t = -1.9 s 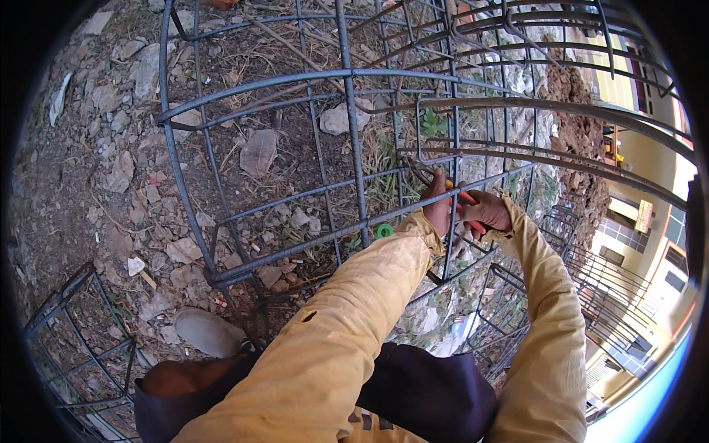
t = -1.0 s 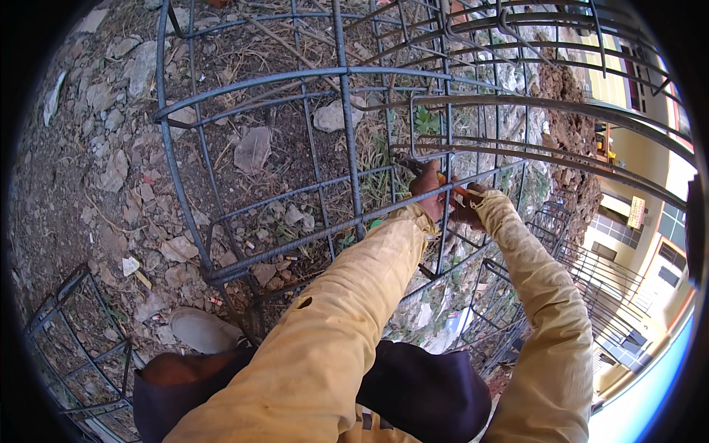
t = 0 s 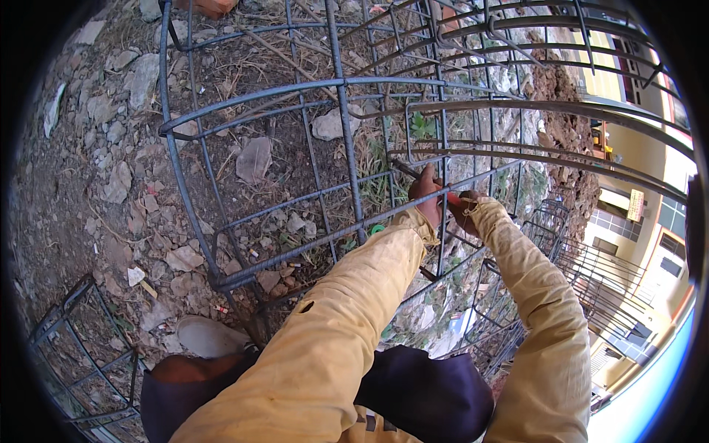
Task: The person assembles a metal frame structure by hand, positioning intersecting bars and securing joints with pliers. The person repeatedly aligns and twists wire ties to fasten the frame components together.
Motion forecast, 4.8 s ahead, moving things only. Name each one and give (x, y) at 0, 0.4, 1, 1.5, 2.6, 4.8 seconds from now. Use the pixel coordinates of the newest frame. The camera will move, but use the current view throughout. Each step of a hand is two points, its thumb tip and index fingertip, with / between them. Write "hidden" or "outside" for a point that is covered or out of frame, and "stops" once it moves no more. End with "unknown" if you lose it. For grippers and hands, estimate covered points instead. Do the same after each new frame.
pliers with orange-red handles: (432, 185) (436, 190) (436, 189) (439, 186) (460, 250) (500, 229)
left hand: (425, 161)/(444, 177) (426, 166)/(452, 183) (430, 166)/(448, 183) (429, 162)/(449, 178) (446, 215)/(443, 224) (388, 171)/(397, 177)
right hand: (451, 209)/(462, 206) (447, 225)/(452, 227) (447, 219)/(452, 228) (455, 207)/(465, 193) (457, 244)/(460, 245) (500, 244)/(497, 239)

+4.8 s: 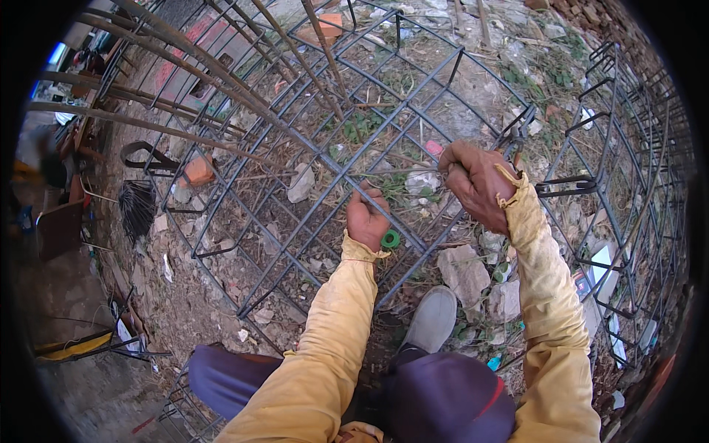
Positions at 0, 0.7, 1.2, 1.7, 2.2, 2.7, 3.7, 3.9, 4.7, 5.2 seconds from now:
thin binding wire tie: (408, 171) (426, 189) (437, 200) (459, 218) (447, 218) (440, 208) (442, 215) (442, 218) (453, 194) (439, 197)
left hand: (358, 184)/(363, 184) (367, 177)/(381, 174) (399, 174)/(417, 175) (392, 191)/(407, 196) (438, 192)/(423, 190) (435, 168)/(433, 157) (442, 161)/(443, 153) (439, 147)/(439, 141) (445, 169)/(448, 158) (437, 166)/(434, 161)
right hand: (460, 167)/(455, 164) (522, 252)/(505, 233) (451, 224)/(452, 204) (505, 239)/(499, 232) (466, 258)/(461, 248) (462, 233)/(457, 225) (469, 244)/(463, 238) (466, 249)/(462, 241) (466, 230)/(467, 219) (443, 248)/(446, 244)

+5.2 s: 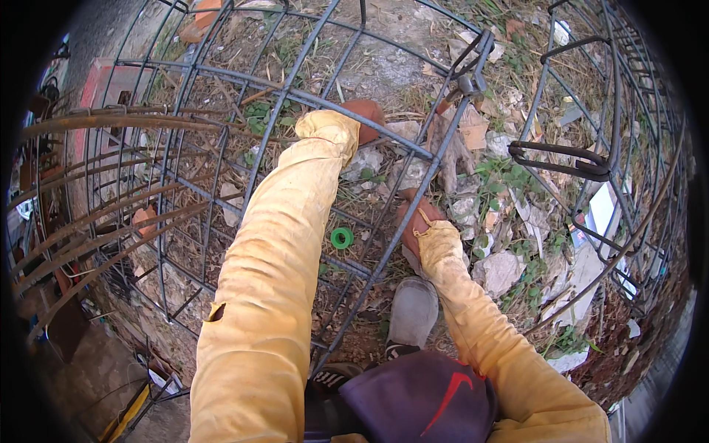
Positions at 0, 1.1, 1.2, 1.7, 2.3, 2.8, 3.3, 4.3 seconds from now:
thin binding wire tie: (390, 168) hidden hidden hidden (388, 151) (394, 150) (387, 150) (387, 151)
left hand: (377, 131)/(374, 125) (365, 126)/(358, 123) (359, 129)/(345, 130) (375, 118)/(369, 113) (385, 111)/(374, 101) (385, 136)/(375, 122) (386, 145)/(384, 121) (382, 142)/(387, 132)
right hand: (408, 227)/(412, 220) (406, 181)/(407, 173) (403, 183)/(402, 177) (398, 179)/(398, 174) (394, 165)/(390, 162) (405, 153)/(393, 156) (393, 148)/(387, 152) (387, 161)/(392, 165)

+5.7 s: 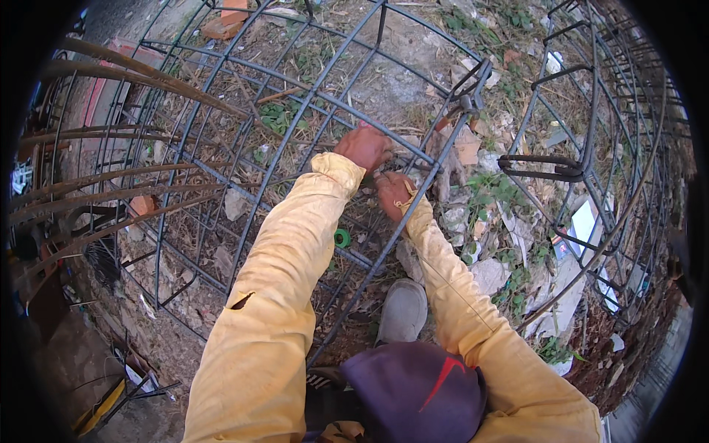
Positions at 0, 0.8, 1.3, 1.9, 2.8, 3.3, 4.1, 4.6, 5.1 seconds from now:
pliers with orange-red handles: (453, 113) (453, 113) (531, 138) (464, 262) (427, 210) (407, 206) (399, 194) (404, 204) (410, 199)
thin binding wire tie: (387, 163) hidden hidden (401, 160) (388, 162) (378, 159) (383, 149) stops
left hand: (389, 156)/(386, 151) (378, 155)/(384, 147) (375, 152)/(384, 145) (380, 151)/(389, 145) (371, 147)/(377, 143) (344, 170)/(354, 154) (374, 152)/(374, 141) (373, 154)/(384, 144) (372, 154)/(381, 145)
right hand: (374, 182)/(380, 177) (463, 123)/(475, 105) (554, 153)/(540, 137) (459, 265)/(456, 255) (425, 227)/(420, 210) (400, 225)/(406, 195) (395, 207)/(399, 190) (415, 203)/(408, 216) (409, 206)/(405, 218)

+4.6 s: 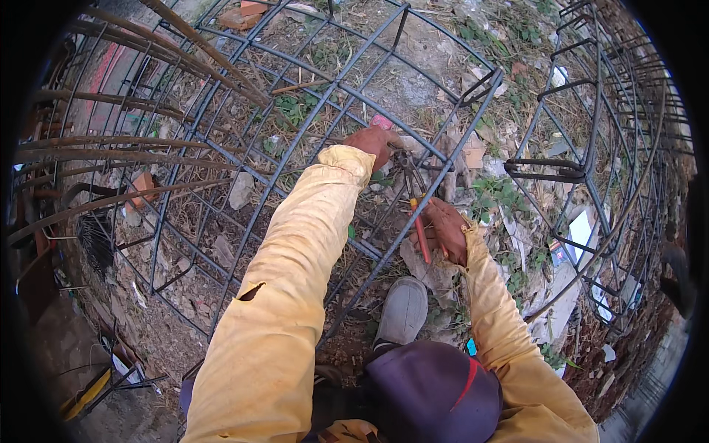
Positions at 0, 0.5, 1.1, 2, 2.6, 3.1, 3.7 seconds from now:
pliers with orange-red handles: (415, 202) (420, 199) (416, 202) (415, 203) (418, 190) (429, 195) (439, 191)
left hand: (387, 152)/(398, 144) (385, 153)/(394, 145) (392, 155)/(383, 135) (387, 154)/(395, 143) stops
right hand: (426, 201)/(417, 215) (419, 205)/(413, 218) (434, 208)/(404, 219) (428, 223)/(409, 238) (432, 206)/(414, 209) (432, 222)/(444, 213) (450, 217)/(459, 206)

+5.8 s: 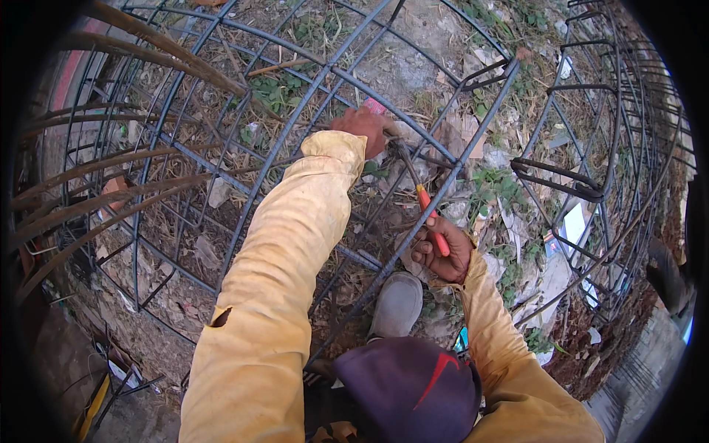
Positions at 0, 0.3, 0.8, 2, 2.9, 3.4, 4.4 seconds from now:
left hand: (382, 141)/(390, 131) (383, 141)/(391, 132) (381, 142)/(390, 132) (382, 141)/(391, 133) (380, 142)/(388, 133) (380, 141)/(388, 132) (364, 193)/(363, 171)
right hand: (434, 215)/(417, 210) (432, 208)/(425, 216) (438, 206)/(417, 209) (445, 205)/(414, 218) (416, 217)/(414, 221) (436, 205)/(411, 228) (437, 217)/(413, 205)

